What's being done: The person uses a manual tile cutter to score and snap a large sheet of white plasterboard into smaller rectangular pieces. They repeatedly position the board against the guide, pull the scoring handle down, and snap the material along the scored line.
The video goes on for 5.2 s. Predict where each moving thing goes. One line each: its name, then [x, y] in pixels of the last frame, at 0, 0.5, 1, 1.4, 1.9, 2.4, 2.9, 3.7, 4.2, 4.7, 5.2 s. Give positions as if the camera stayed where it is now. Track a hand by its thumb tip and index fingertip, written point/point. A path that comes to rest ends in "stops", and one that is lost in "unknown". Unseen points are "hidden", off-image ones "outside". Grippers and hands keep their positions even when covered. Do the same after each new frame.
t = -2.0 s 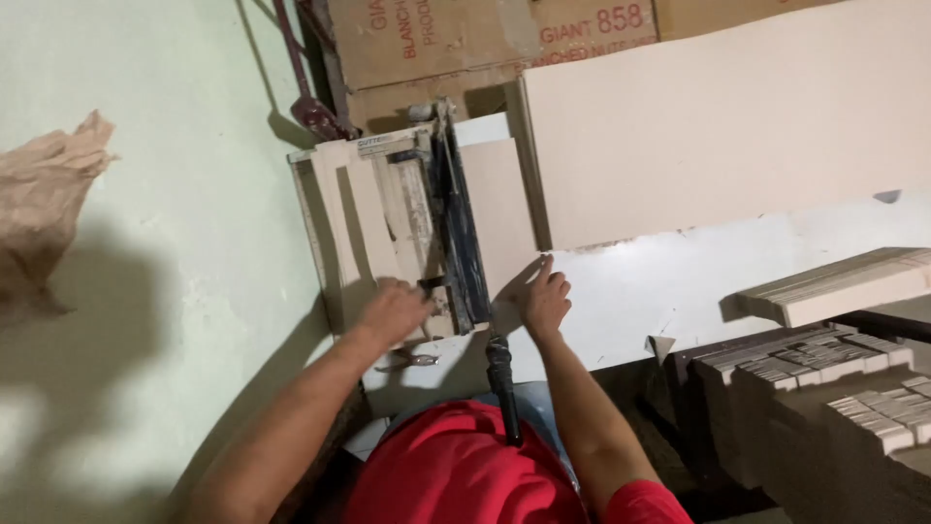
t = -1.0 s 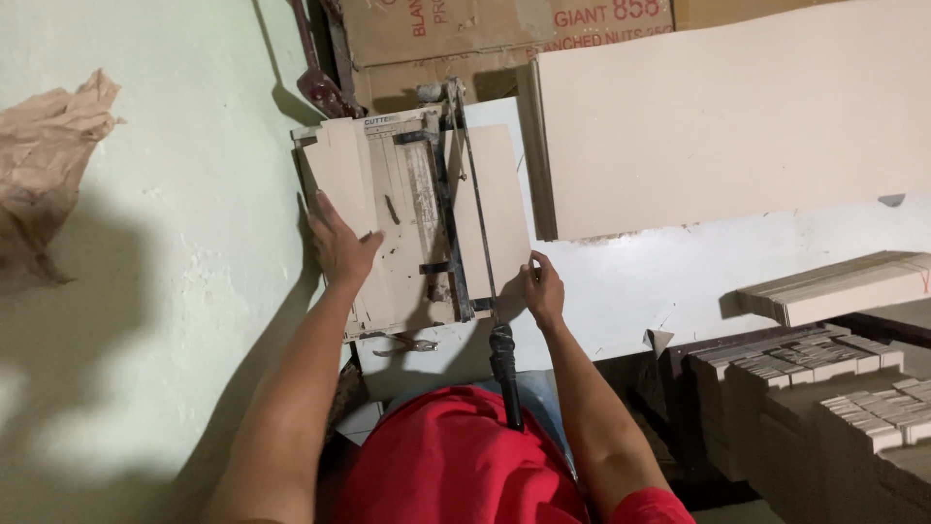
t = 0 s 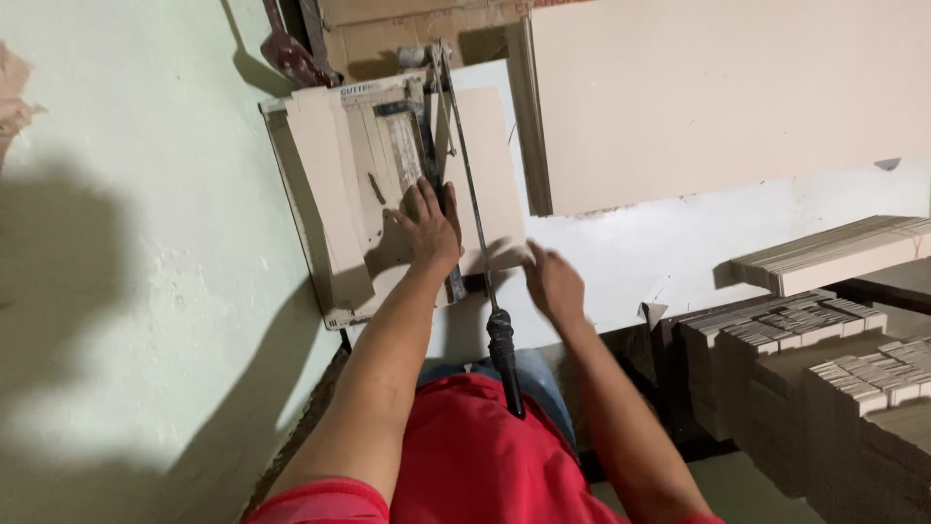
cutter blade arm with black handle: [486, 265] [478, 228] [487, 258] [487, 258] [487, 258] [487, 258] [487, 258] [475, 223] [488, 258] stops
small beige board piece: [484, 179] [495, 182] [495, 182] [497, 177] [521, 192] [470, 188] [468, 181] [489, 177] stops
narrow beige board strip: hidden hidden [462, 197] [330, 185] [335, 186] [327, 178] [327, 178] [327, 178] [327, 178] hidden hidden
narrow beige board strip: hidden hidden hidden hidden hidden hidden hidden [452, 175] [463, 197] [333, 181] [331, 179]
left hand: [457, 249]/[441, 189] [458, 248]/[448, 185] [461, 224]/[462, 229] [379, 257]/[382, 264] [366, 222]/[303, 181] [400, 226]/[383, 180] [458, 246]/[448, 184] [454, 246]/[449, 184] [457, 227]/[458, 230] [376, 254]/[377, 257] [365, 233]/[318, 184]
right hand: [520, 264]/[527, 242] [487, 339]/[502, 299] [516, 297]/[518, 279] [492, 265]/[531, 221] [544, 250]/[545, 237] [501, 242]/[502, 232] [502, 238]/[501, 224] [488, 339]/[499, 297] [499, 335]/[510, 297] [504, 254]/[519, 241] [499, 250]/[519, 225]

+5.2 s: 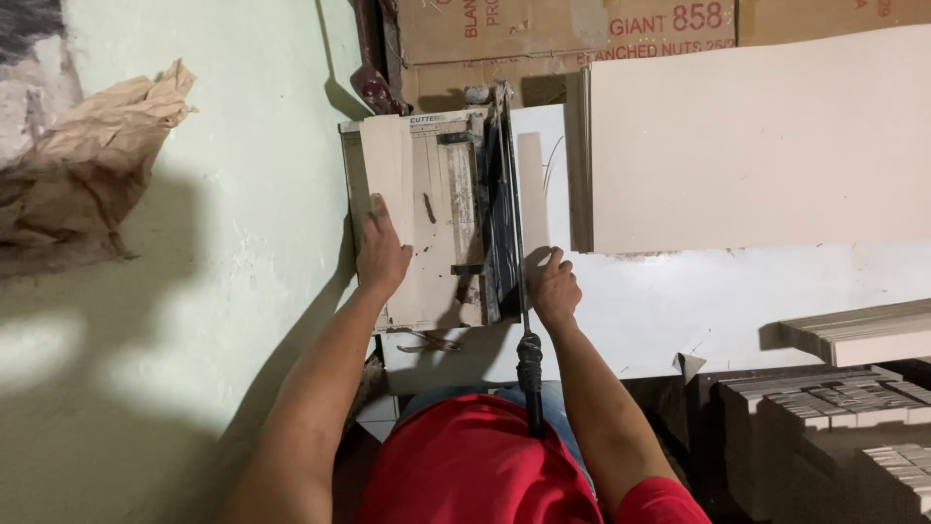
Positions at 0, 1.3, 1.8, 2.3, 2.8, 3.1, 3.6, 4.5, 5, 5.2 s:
cutter blade arm with black handle: [522, 284] [522, 284] [522, 284] [516, 277] [516, 260] [520, 284] [519, 275] stops
small beige board piece: [534, 208] [501, 214] [502, 213] [504, 213] [502, 209] [504, 216] [480, 270] [384, 196] stops
left hand: [410, 247]/[375, 198] [473, 274]/[473, 229] [493, 276]/[488, 219] [487, 281]/[490, 219] [495, 280]/[490, 222] [509, 272]/[512, 253] [478, 327]/[481, 326] [418, 218]/[354, 204] [415, 248]/[367, 221] [435, 245]/[389, 209]
right hand: [533, 280]/[555, 258] [508, 260]/[508, 254] [513, 275]/[514, 258] [497, 382]/[535, 330] [508, 375]/[537, 330] [514, 386]/[544, 339] [597, 376]/[614, 350] [607, 402]/[624, 394] [599, 444]/[613, 435] [604, 437]/[619, 428]

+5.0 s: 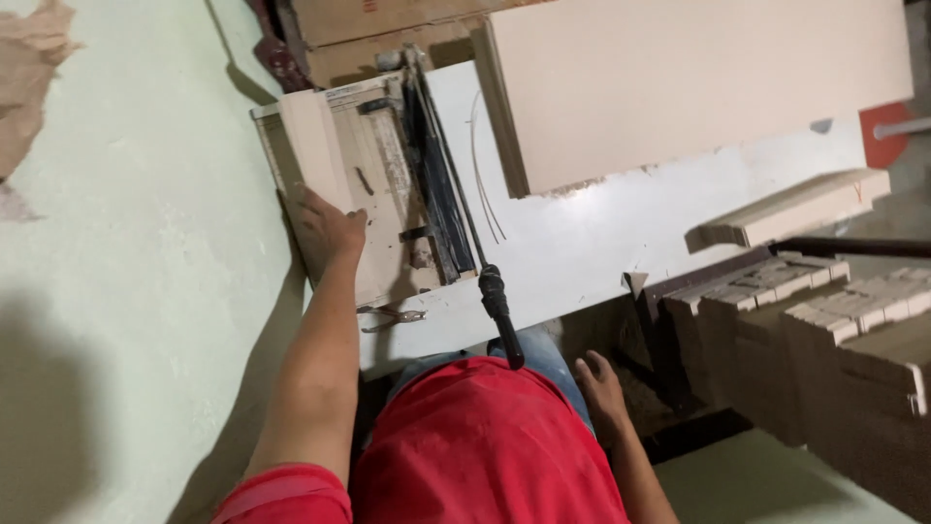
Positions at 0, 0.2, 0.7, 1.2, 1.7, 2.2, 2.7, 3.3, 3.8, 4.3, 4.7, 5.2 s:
large beige board sheet: [706, 70] [706, 70] [706, 70] [705, 61] [724, 59] [714, 103] [668, 109] [668, 109] [668, 109] [668, 109] [694, 112] [660, 128]
left hand: [358, 208]/[303, 188] [378, 198]/[323, 167] [556, 184]/[520, 155] [565, 179]/[522, 169] [569, 175]/[563, 180] [464, 229]/[461, 221] [416, 335]/[412, 327] [387, 366]/[383, 368] [385, 346]/[379, 342] [409, 331]/[400, 328] [417, 318]/[409, 315] [427, 301]/[421, 301]
right hand: [574, 358]/[585, 351] [578, 355]/[590, 347] [605, 196]/[612, 197] [623, 153]/[612, 166] [635, 165]/[639, 173] [590, 225]/[586, 234] [483, 256]/[485, 244] [449, 196]/[444, 180] [467, 215]/[467, 186] [570, 232]/[591, 232] [573, 221]/[584, 225] [516, 247]/[522, 253]

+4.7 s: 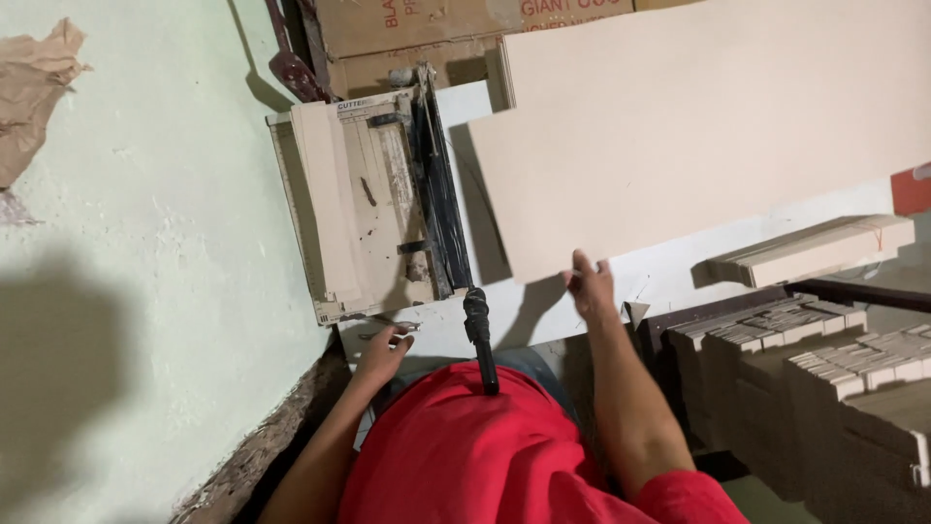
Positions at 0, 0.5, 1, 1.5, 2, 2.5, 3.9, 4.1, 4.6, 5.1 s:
cutter blade arm with black handle: [463, 250] [463, 250] [463, 250] [463, 250] [456, 223] [449, 237] [466, 247] [466, 247] [466, 247] [457, 217]
large beige board sheet: [706, 153] [666, 169] [635, 142] [595, 125] [587, 126] [611, 131] [650, 156] [647, 150] [638, 141] [648, 133]
narrow beige board strip: hidden hidden hidden hidden hidden [442, 188] [364, 190] stops
left hand: [413, 335]/[406, 331] [422, 320]/[417, 318] [432, 239]/[422, 221] [444, 233]/[429, 175] [438, 235]/[430, 181] [457, 235]/[450, 205] [409, 247]/[400, 219] [422, 234]/[408, 196] [439, 243]/[425, 189] [435, 240]/[431, 186]
right hand: [578, 250]/[589, 254] [517, 272]/[524, 278] [501, 250]/[497, 267] [497, 251]/[497, 267] [465, 332]/[477, 290] [447, 321]/[481, 278] [534, 250]/[541, 258] [533, 248]/[536, 253] [496, 256]/[500, 264] [469, 321]/[479, 287]

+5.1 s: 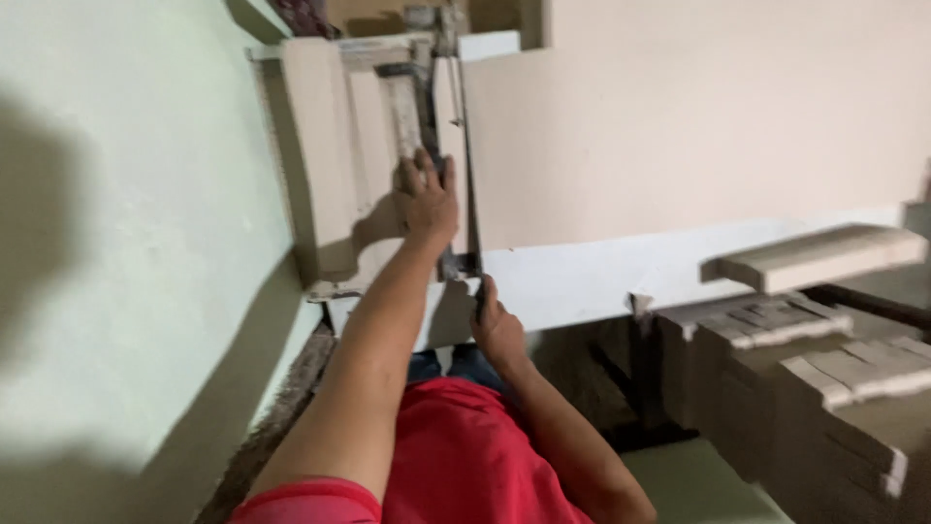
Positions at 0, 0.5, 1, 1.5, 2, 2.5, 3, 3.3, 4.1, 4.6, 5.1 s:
cutter blade arm with black handle: [471, 201] [485, 238] [485, 240] [485, 240] [485, 240] [481, 212] [486, 245] stops
large beige board sheet: [698, 134] [698, 134] [721, 149] [701, 159] [695, 153] [692, 149] [695, 154] [695, 154] [712, 151] [681, 161] [680, 153]
narrow beige board strip: [454, 150] [460, 162] [397, 174] [381, 166] [377, 163] [377, 163] [377, 163] [377, 163] hidden hidden hidden
narrow beige board strip: hidden hidden hidden hidden hidden hidden [457, 165] [437, 194] [380, 163] [370, 168] [372, 164]
left hand: [447, 227]/[449, 166] [455, 223]/[458, 165] [437, 253]/[440, 248] [426, 222]/[429, 200] [461, 235]/[452, 166] [456, 237]/[451, 171] [471, 204]/[451, 195] [461, 253]/[456, 250] [414, 254]/[419, 225] [417, 252]/[419, 219] [460, 226]/[450, 160]
right hand: [477, 318]/[491, 282] [470, 333]/[503, 285] [586, 250]/[591, 260] [566, 256]/[568, 257] [556, 250]/[552, 252] [481, 335]/[498, 288] [508, 299]/[506, 281] [472, 285]/[473, 282] [602, 242]/[604, 255] [565, 253]/[567, 253] [562, 247]/[561, 246]

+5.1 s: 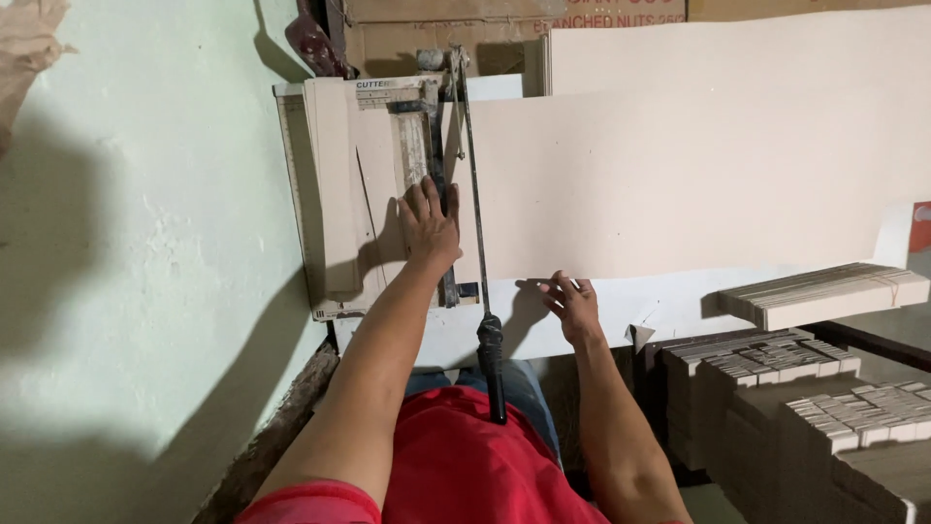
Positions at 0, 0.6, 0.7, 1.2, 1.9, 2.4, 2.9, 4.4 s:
cutter blade arm with black handle: [482, 262] [473, 233] [477, 227] [479, 263] stops
narrow beige board strip: hidden hidden [461, 186] [461, 197] [388, 198] [381, 186] [385, 188] hidden
left hand: [460, 250]/[451, 187] [455, 250]/[451, 189] [455, 249]/[451, 188] [453, 245]/[454, 192] [408, 256]/[417, 249] [400, 226]/[395, 182] [457, 229]/[448, 180] [428, 275]/[425, 273]
right hand: [559, 271]/[559, 271] [475, 345]/[491, 306] [476, 340]/[490, 303] [467, 354]/[495, 310] [542, 304]/[544, 304] [605, 275]/[597, 283] [561, 276]/[559, 277] [605, 270]/[604, 282]

